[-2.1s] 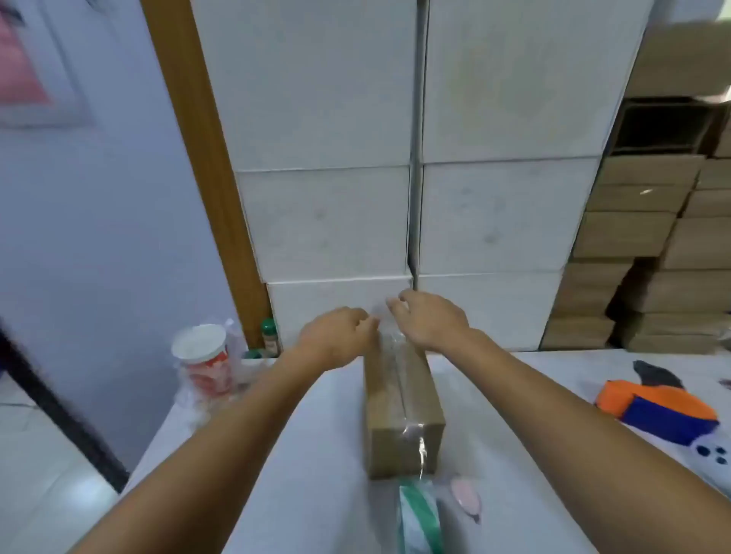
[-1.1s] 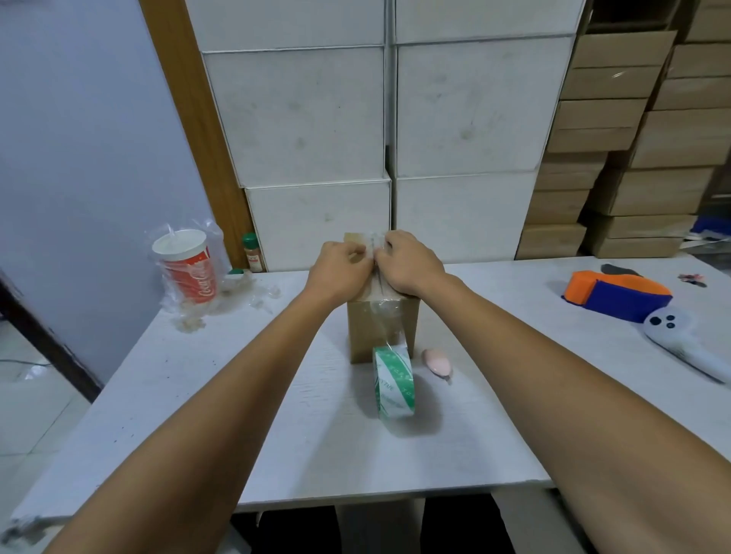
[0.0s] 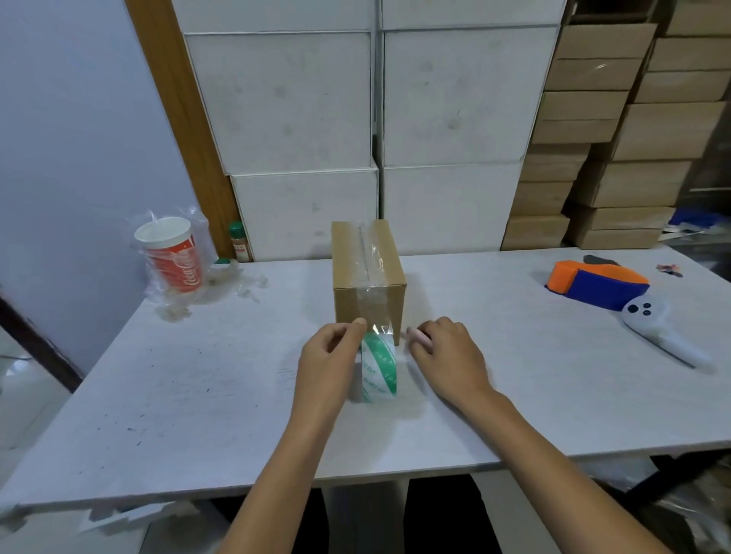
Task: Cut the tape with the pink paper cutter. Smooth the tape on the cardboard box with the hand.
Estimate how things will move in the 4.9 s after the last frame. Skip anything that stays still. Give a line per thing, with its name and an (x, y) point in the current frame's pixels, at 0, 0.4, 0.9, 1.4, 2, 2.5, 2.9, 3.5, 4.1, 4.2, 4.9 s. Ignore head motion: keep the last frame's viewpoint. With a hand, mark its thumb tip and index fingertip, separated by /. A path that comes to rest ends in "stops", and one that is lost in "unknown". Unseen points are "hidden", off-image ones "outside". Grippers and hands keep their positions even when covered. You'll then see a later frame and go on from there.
roll of clear tape with green-white core: (378, 366) (378, 366) (383, 369) (385, 369) (384, 368) (386, 368) (386, 367) (364, 373) (322, 387) stops
pink oval paper cutter: (419, 337) (434, 325) (392, 300) (405, 301) (382, 290) (369, 298) (379, 299) (412, 322) (436, 331) (436, 331) hidden
left hand: (357, 318)/(366, 329) (375, 312)/(380, 315) (376, 313)/(380, 309) (374, 324)/(376, 307) (363, 305)/(378, 305) (364, 309)/(381, 312) (364, 308)/(379, 308) (351, 329)/(342, 313) (285, 382)/(290, 374) (273, 392)/(280, 385) (273, 371)/(279, 328)
right hand: (421, 340)/(420, 354) (421, 317)/(423, 338) (385, 304)/(383, 297) (389, 312)/(391, 292) (373, 289)/(372, 297) (366, 300)/(369, 305) (377, 302)/(377, 305) (408, 325)/(409, 330) (437, 337)/(433, 333) (440, 337)/(435, 335) (436, 323)/(441, 297)

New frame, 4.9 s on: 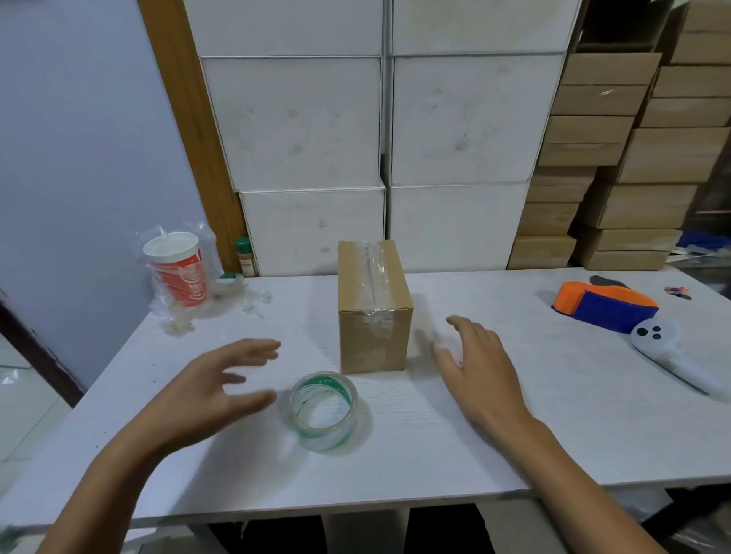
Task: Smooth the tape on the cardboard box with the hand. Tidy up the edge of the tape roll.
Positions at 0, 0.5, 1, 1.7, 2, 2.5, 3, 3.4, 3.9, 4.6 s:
roll of clear tape with green-white core: (323, 410) (323, 410) (323, 410) (323, 410) (323, 410) (323, 410) (323, 410) (311, 416) (325, 400) (385, 388)
left hand: (277, 392)/(283, 347) (371, 309)/(375, 293) (366, 317)/(368, 304) (364, 319)/(370, 302) (365, 318)/(369, 303) (364, 314)/(370, 298) (314, 328)/(322, 315) (267, 418)/(286, 392) (297, 374)/(303, 379) (390, 342)/(395, 333)
right hand: (442, 345)/(448, 317) (381, 317)/(379, 298) (387, 319)/(383, 301) (391, 315)/(388, 299) (391, 315)/(386, 302) (384, 315)/(381, 298) (366, 349)/(359, 327) (295, 408)/(295, 377) (307, 406)/(310, 360) (394, 357)/(390, 339)

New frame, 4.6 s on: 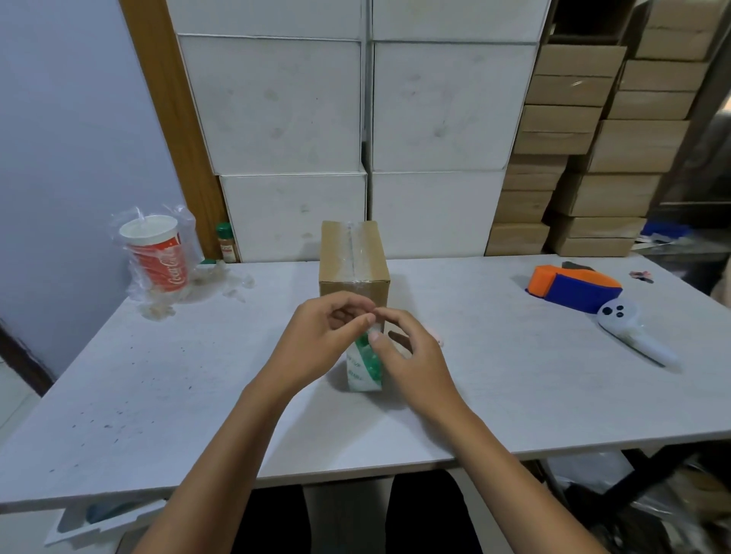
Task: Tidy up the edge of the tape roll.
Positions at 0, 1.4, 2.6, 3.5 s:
left hand: (369, 318)/(374, 309) (358, 329)/(365, 319) (353, 328)/(361, 315) (332, 351)/(338, 330)
right hand: (373, 332)/(369, 315) (380, 312)/(378, 312) (373, 321)/(366, 317) (342, 371)/(352, 320)

